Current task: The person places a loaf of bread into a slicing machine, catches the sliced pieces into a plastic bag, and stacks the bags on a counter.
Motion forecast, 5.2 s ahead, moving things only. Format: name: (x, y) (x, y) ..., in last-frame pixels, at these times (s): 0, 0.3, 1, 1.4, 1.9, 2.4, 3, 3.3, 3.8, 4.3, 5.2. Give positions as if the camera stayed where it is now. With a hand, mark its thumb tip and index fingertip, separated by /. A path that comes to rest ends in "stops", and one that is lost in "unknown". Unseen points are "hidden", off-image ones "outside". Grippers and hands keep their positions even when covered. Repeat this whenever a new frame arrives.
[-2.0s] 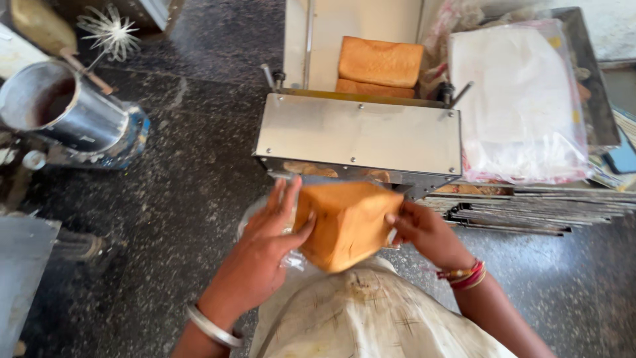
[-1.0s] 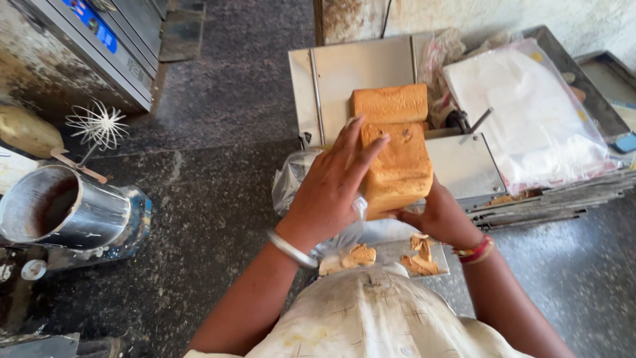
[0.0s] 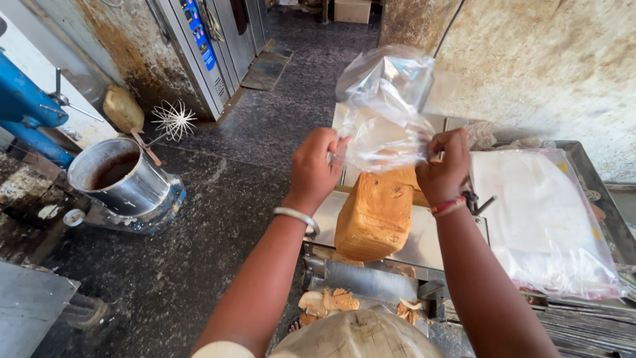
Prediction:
golden bread loaf: (376, 216) (376, 216) (376, 216) (376, 216) (376, 216) (378, 220) (384, 258) (342, 276) outside outside hidden
clear plastic bag: (386, 109) (381, 147) (402, 160) (406, 171) (392, 217) (381, 213) (384, 258) (343, 274) outside outside hidden
left hand: (346, 142)/(330, 149) (344, 168)/(333, 162) (340, 209)/(337, 196) (336, 226)/(340, 220) (318, 251)/(323, 245) (365, 269)/(357, 185) (342, 255)/(345, 223) (332, 290)/(333, 268) outside outside unknown
right hand: (428, 148)/(434, 144) (422, 174)/(431, 160) (423, 239)/(425, 228) (402, 255)/(413, 244) (393, 274)/(381, 255) (377, 279)/(392, 217) (375, 278)/(373, 259) (364, 295)/(359, 274) outside outside unknown

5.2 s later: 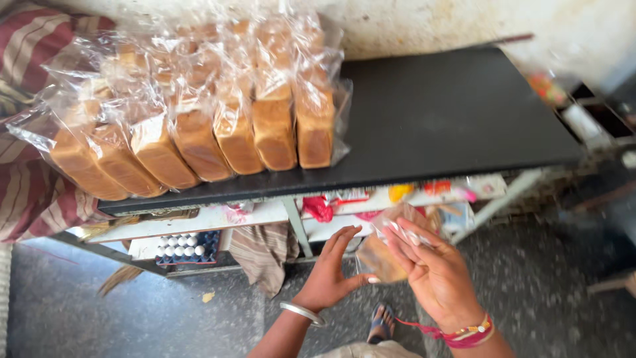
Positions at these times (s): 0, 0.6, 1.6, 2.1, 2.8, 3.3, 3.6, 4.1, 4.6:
golden bread loaf: (390, 249) (327, 57) (255, 13) (255, 13) hidden hidden hidden hidden hidden
clear plastic bag: (392, 244) (329, 52) (254, 12) (254, 12) hidden hidden hidden hidden hidden
left hand: (377, 284)/(360, 227) (330, 120)/(318, 104) (304, 139)/(284, 126) (294, 197)/(278, 192) outside outside outside unknown
right hand: (417, 240)/(404, 222) (336, 43)/(328, 29) (301, 41)/(289, 33) (313, 132)/(283, 154) outside outside outside unknown

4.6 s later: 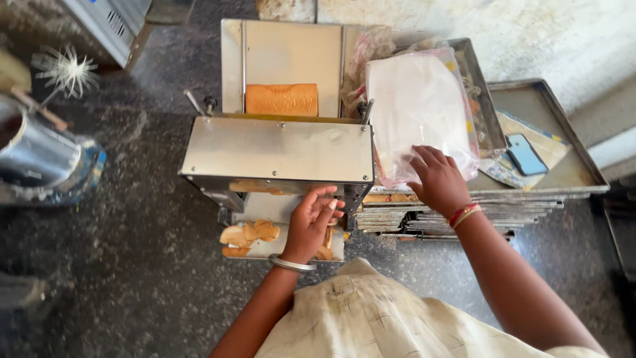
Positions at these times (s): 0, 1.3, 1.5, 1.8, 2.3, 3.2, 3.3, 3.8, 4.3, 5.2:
golden bread loaf: (278, 210) (278, 210) (278, 210) (278, 210) (278, 210) (278, 210) (278, 210) (274, 192) (278, 201) (282, 196)
clear plastic bag: hidden (435, 117) (443, 185) (427, 221) (348, 237) (239, 280) (236, 277) (261, 252) (290, 237) (294, 234)
left hand: (332, 203)/(334, 190) (429, 198)/(427, 159) (432, 202)/(430, 175) (394, 225)/(391, 211) (296, 283)/(283, 293) (205, 288)/(208, 266) (207, 285)/(212, 258) (234, 249)/(242, 225) (277, 212)/(285, 201) (270, 203)/(273, 193)
right hand: (411, 183)/(411, 162) (459, 162)/(453, 165) (461, 233)/(455, 232) (454, 246)/(452, 235) (340, 255)/(338, 250) (281, 279)/(291, 254) (293, 249)/(310, 224) (295, 205)/(313, 192) (303, 200)/(307, 198) (303, 205)/(316, 196)

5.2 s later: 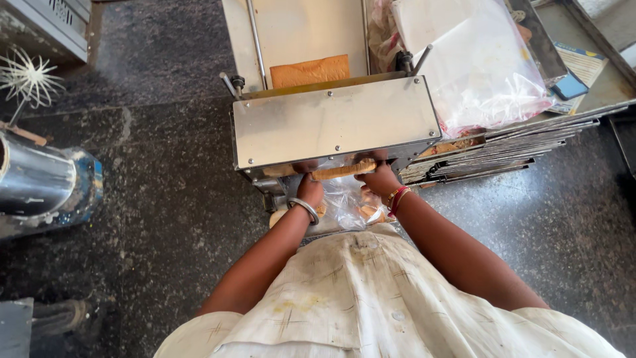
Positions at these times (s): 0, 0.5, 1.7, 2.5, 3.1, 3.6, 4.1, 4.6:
golden bread loaf: (343, 171) (346, 171) (342, 177) (341, 178) (342, 181) (342, 182) (339, 186) (292, 211)
clear plastic bag: (347, 206) (353, 201) (348, 206) (350, 208) (351, 212) (347, 214) (345, 220) (309, 248)
left hand: (316, 180)/(315, 168) (329, 173)/(327, 177) (324, 179)/(318, 182) (321, 185)/(311, 172) (321, 187)/(311, 177) (320, 192)/(313, 186) (315, 205)/(312, 196) (281, 249)/(277, 216)
right hand: (358, 176)/(367, 164) (362, 166)/(365, 167) (355, 171)/(367, 169) (354, 178)/(371, 173) (356, 184)/(370, 172) (355, 187)/(368, 171) (353, 196)/(372, 175) (326, 208)/(319, 193)

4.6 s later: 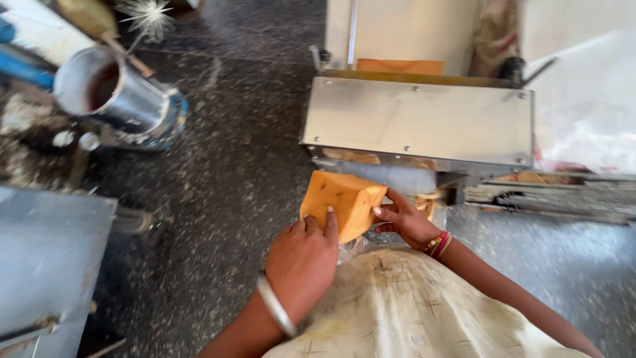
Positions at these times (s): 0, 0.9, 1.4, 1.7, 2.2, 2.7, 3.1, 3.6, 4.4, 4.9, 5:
golden bread loaf: (341, 205) (354, 67) (350, 56) (350, 55) (350, 55) (350, 55) (350, 55) (350, 55) (350, 55) (353, 64) (356, 67)
clear plastic bag: (351, 250) (374, 154) (340, 136) (325, 122) outside outside (364, 5) (342, 14) (368, 52) (361, 69) (364, 72)
left hand: (323, 243)/(326, 210) (314, 119)/(347, 79) (307, 121)/(329, 76) (262, 81)/(253, 42) outside outside (313, 24)/outside (304, 67)/(298, 57) (298, 112)/(298, 104) (356, 117)/(346, 50) (348, 124)/(335, 54)
right hand: (376, 209)/(373, 190) (389, 121)/(377, 101) (372, 154)/(395, 129) (399, 138)/(401, 138) outside outside/(443, 14) (406, 82)/(421, 69) (379, 99)/(394, 80) (390, 99)/(389, 76) (338, 131)/(342, 100) (339, 140)/(340, 109)

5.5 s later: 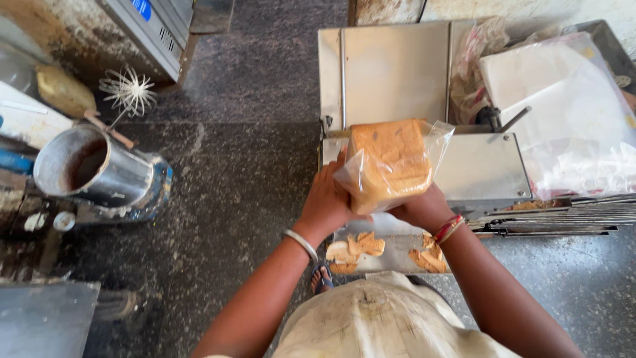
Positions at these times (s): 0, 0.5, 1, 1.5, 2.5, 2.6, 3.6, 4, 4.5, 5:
golden bread loaf: (389, 165) (331, 299) outside outside hidden hidden hidden hidden hidden hidden
clear plastic bag: (392, 165) (329, 297) outside outside hidden hidden hidden hidden hidden hidden
left hand: (366, 213)/(346, 158) (345, 348)/(339, 340) outside outside unknown
right hand: (382, 207)/(378, 179) (389, 312)/(363, 286) outside outside unknown

